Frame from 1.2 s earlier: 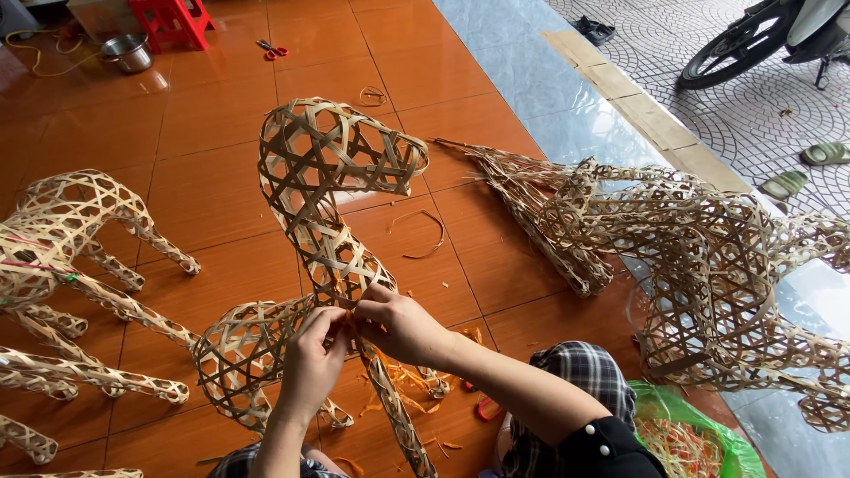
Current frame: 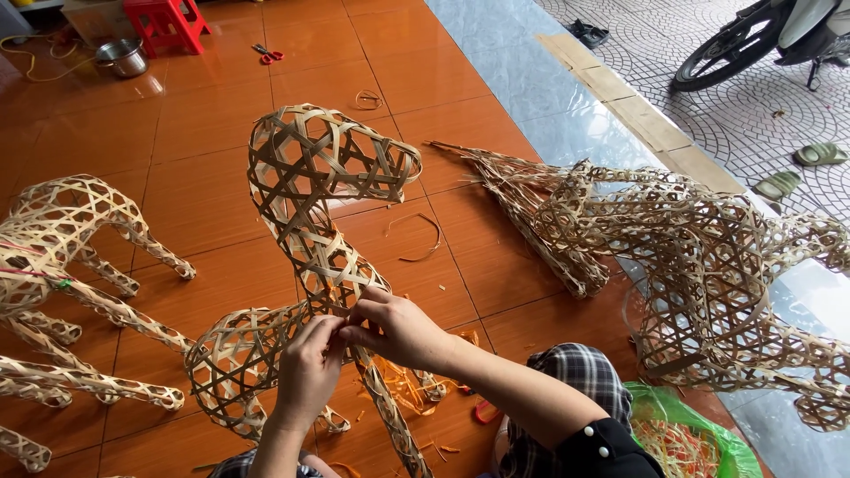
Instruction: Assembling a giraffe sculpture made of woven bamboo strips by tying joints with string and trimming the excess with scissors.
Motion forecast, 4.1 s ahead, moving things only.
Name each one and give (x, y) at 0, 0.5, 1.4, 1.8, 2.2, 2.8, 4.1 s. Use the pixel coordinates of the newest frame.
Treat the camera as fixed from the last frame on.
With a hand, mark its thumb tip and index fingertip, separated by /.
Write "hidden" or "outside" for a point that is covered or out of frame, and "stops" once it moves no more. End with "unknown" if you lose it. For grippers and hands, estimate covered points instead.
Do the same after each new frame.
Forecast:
woven bamboo giraffe sculpture: (332, 271) (331, 270) (334, 269) (332, 271) (335, 270) (341, 270) (349, 272)
orange tying string: (345, 323) (348, 323) (342, 317) (338, 316) (336, 314) (342, 315) (365, 316)
left hand: (347, 334)/(346, 320) (343, 332)/(341, 320) (339, 331)/(339, 315) (338, 326)/(333, 314) (340, 334)/(320, 301) (346, 328)/(335, 327) (354, 343)/(352, 356)
right hand: (344, 332)/(355, 328) (359, 322)/(357, 309) (346, 330)/(347, 323) (345, 341)/(346, 331) (346, 332)/(346, 321) (352, 327)/(346, 328) (389, 304)/(401, 310)

